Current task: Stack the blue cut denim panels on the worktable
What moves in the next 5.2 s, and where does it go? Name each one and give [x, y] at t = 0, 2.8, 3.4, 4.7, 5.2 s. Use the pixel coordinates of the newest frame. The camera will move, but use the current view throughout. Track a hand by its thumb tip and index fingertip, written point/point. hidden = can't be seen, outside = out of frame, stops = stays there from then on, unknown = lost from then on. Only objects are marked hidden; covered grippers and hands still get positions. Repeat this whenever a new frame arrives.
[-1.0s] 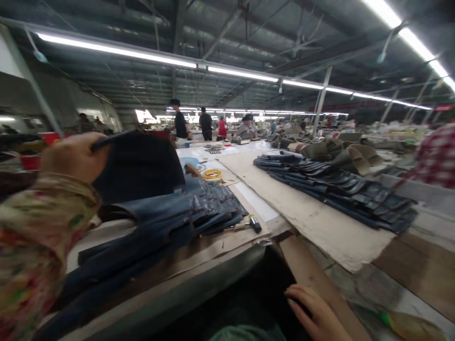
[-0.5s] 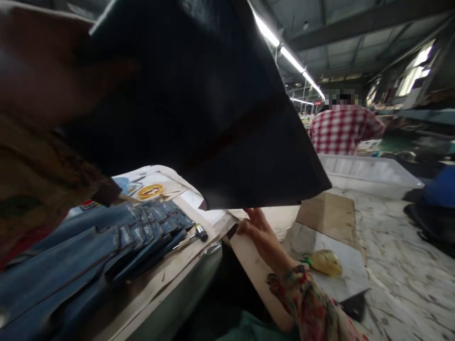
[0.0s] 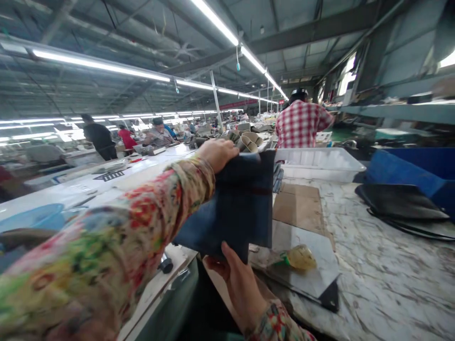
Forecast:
blue denim panel with brown stripe: [235, 204] [269, 224] stops
blue denim panel with brown stripe: hidden [149, 213] [243, 213] [243, 222] [243, 222]
blue denim panel with brown stripe: hidden hidden hidden outside [22, 311]
left hand: [228, 153]/[234, 153] [114, 133]/[122, 115] [243, 177]/[251, 177] outside unknown
right hand: [223, 244]/[220, 242] [158, 290]/[150, 293] [217, 236]/[216, 240] [195, 272]/[193, 275] outside/[139, 299]

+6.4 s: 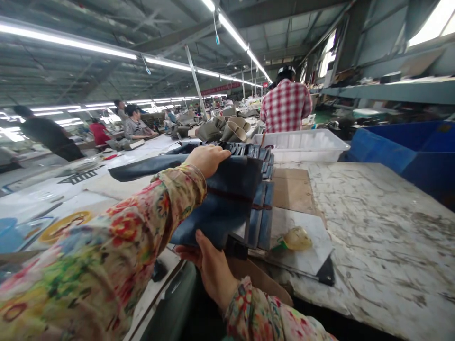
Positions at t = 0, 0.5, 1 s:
blue denim panel with brown stripe: [220, 199] [226, 218] [228, 211]
left hand: [220, 159]/[229, 158] [227, 197]/[236, 187] [227, 185]/[236, 175]
right hand: [198, 232]/[191, 235] [198, 233]/[189, 231] [188, 237]/[182, 242]

